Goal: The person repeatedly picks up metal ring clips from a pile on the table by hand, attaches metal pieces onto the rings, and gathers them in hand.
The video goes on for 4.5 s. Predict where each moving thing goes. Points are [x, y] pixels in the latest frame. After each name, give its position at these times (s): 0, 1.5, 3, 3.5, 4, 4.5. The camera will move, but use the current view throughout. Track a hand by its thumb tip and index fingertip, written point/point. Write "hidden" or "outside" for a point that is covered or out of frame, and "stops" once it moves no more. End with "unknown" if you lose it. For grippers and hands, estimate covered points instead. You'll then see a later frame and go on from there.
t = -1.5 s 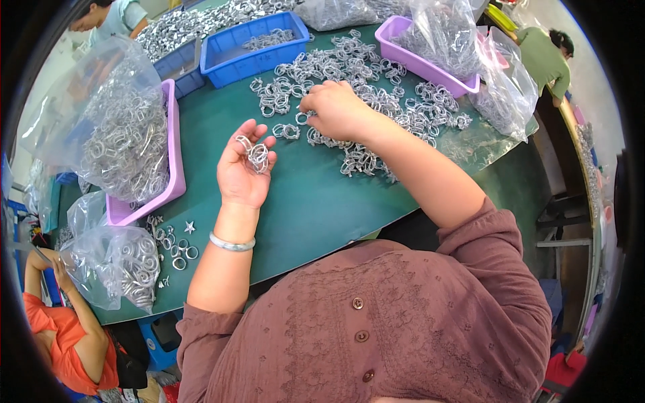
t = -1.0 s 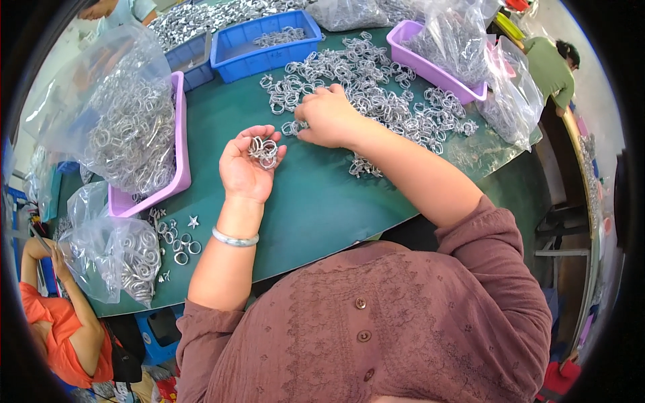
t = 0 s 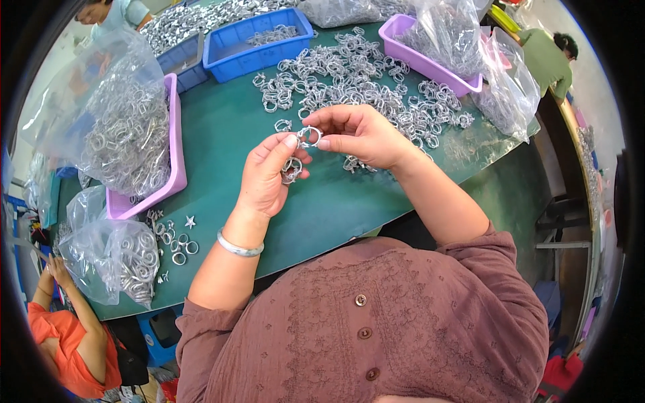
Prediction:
silver ring clip: [309, 137] [314, 145] hidden hidden hidden [316, 151]
left hand: [288, 137]/[302, 137] [295, 142]/[306, 145] [284, 154]/[297, 157] [287, 152]/[300, 161] [289, 157]/[303, 161] [291, 141]/[310, 158]
right hand: [323, 144]/[306, 123] [327, 142]/[313, 132] [310, 162]/[311, 154] [306, 165]/[308, 153] [309, 165]/[309, 155] [330, 150]/[318, 140]

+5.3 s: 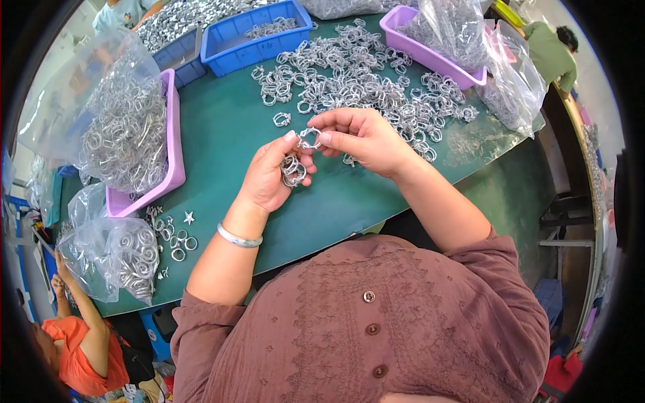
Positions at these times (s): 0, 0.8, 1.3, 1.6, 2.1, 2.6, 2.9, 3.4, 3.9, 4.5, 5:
silver ring clip: [309, 139] [313, 139] [313, 143] [317, 144] [481, 48] hidden hidden hidden hidden hidden hidden
silver ring clip: hidden hidden hidden hidden hidden hidden hidden [319, 109] [305, 140] [317, 134] [314, 135]
left hand: [288, 132]/[306, 147] [293, 134]/[308, 148] [294, 133]/[309, 147] [299, 135]/[314, 148] [273, 135]/[287, 147] [272, 134]/[289, 134] [280, 133]/[296, 132] [290, 133]/[303, 130] [287, 133]/[310, 136] [290, 133]/[314, 141] [299, 138]/[316, 137]
right hand: [323, 135]/[310, 127] [327, 134]/[312, 129] [321, 136]/[312, 135] [326, 135]/[318, 136] [483, 36]/[480, 33] [450, 53]/[447, 44] [344, 102]/[339, 90] [337, 110]/[333, 106] [325, 136]/[316, 118] [324, 147]/[324, 125] [330, 145]/[322, 126]

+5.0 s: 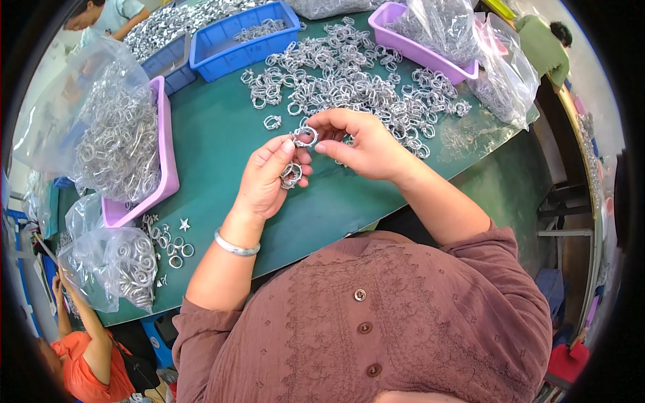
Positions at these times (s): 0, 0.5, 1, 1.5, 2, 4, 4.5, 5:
silver ring clip: [304, 137] [308, 140] [308, 141] [310, 139] [310, 139] [307, 140] [308, 142] [298, 157]
left hand: [289, 141]/[307, 139] [292, 143]/[309, 141] [292, 142]/[310, 144] [284, 137]/[302, 143] [285, 138]/[299, 151] [301, 150]/[316, 145] [297, 151]/[319, 158] [274, 143]/[308, 135]
right hand: [321, 147]/[312, 127] [327, 133]/[314, 129] [324, 136]/[314, 133] [325, 137]/[317, 129] [324, 142]/[316, 131] [331, 140]/[322, 126] [328, 140]/[323, 134] [329, 122]/[326, 116]

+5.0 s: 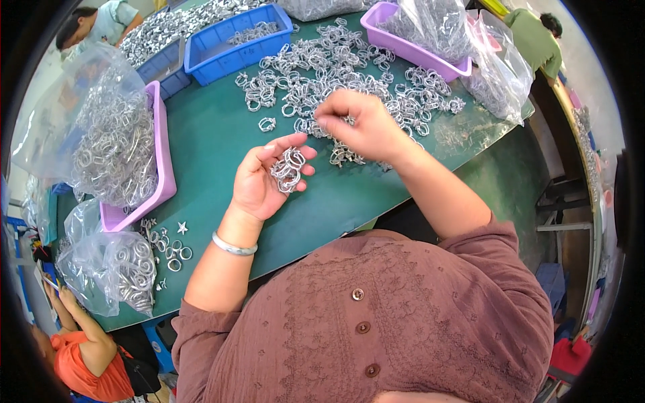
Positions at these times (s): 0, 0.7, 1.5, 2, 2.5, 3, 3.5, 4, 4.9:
bunch of silver ring clips: [286, 173] [275, 166] [276, 159] [272, 159] [267, 158] [278, 165] [284, 170] stops
silver ring clip with star: hidden [292, 102] [296, 148] [304, 154] [343, 186] stops
silver ring clip: hidden [293, 91] [291, 131] [299, 128] [304, 140] stops
left hand: [270, 145]/[303, 136] [267, 137]/[280, 129] [300, 151]/[301, 149] [302, 157]/[307, 148] [291, 148]/[293, 126] [294, 149]/[296, 131] [285, 147]/[293, 130] stops
right hand: [324, 122]/[321, 117] [298, 95]/[289, 86] [302, 136]/[288, 123] [306, 127]/[296, 117] [307, 134]/[302, 129] [314, 138]/[300, 122] [315, 145]/[306, 133] stops

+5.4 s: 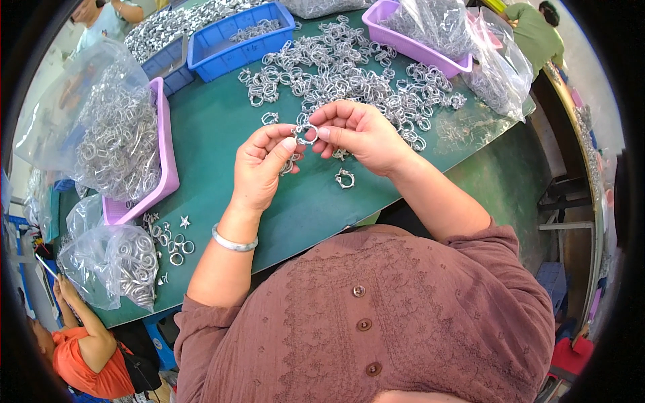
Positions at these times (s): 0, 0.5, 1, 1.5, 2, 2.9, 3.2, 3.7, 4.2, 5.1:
bunch of silver ring clips: [287, 164] [285, 164] [285, 162] [287, 165] [277, 154] [288, 169] [275, 154] [138, 70] hidden hidden
silver ring clip: [306, 134] [305, 131] [303, 129] [309, 132] [308, 135] [296, 135] [274, 128] hidden hidden hidden
left hand: [292, 141]/[294, 130] [286, 137]/[292, 128] [285, 136]/[291, 126] [290, 140]/[291, 125] [302, 147]/[300, 129] [288, 142]/[299, 125] [263, 136]/[279, 112] [127, 31]/[153, 11] [70, 89]/[69, 95] [323, 167]/[328, 159]
right hand: [321, 130]/[311, 120] [325, 125]/[310, 122] [320, 131]/[308, 120] [321, 139]/[315, 127] [324, 140]/[313, 106] [319, 139]/[305, 103] [350, 187]/[327, 149] [473, 359]/outside [454, 251]/[463, 282] [344, 182]/[349, 165]

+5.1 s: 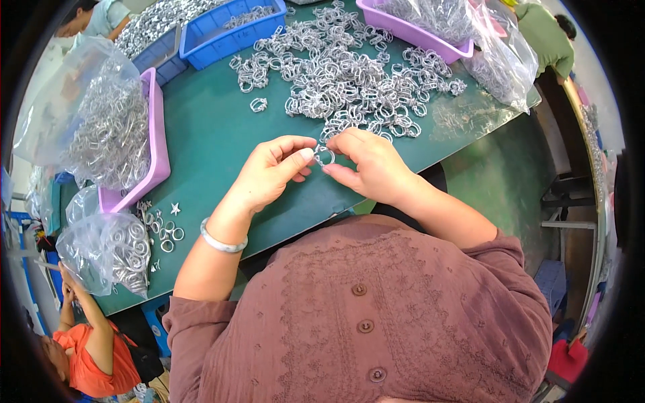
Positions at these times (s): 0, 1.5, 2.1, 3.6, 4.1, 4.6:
silver ring clip with star: [324, 156] [303, 143] [305, 144] [285, 150] [276, 154] [268, 158]
silver ring clip: hidden hidden hidden hidden [302, 124] [281, 137]
left hand: [310, 153]/[316, 145] [284, 140]/[298, 127] [292, 148]/[292, 117] [277, 141]/[287, 130] [293, 140]/[292, 133] [289, 150]/[280, 160]
right hand: [331, 169]/[336, 151] [317, 152]/[311, 146] [322, 149]/[316, 135] [333, 96]/[325, 89] [316, 108]/[310, 104] [306, 121]/[304, 118]

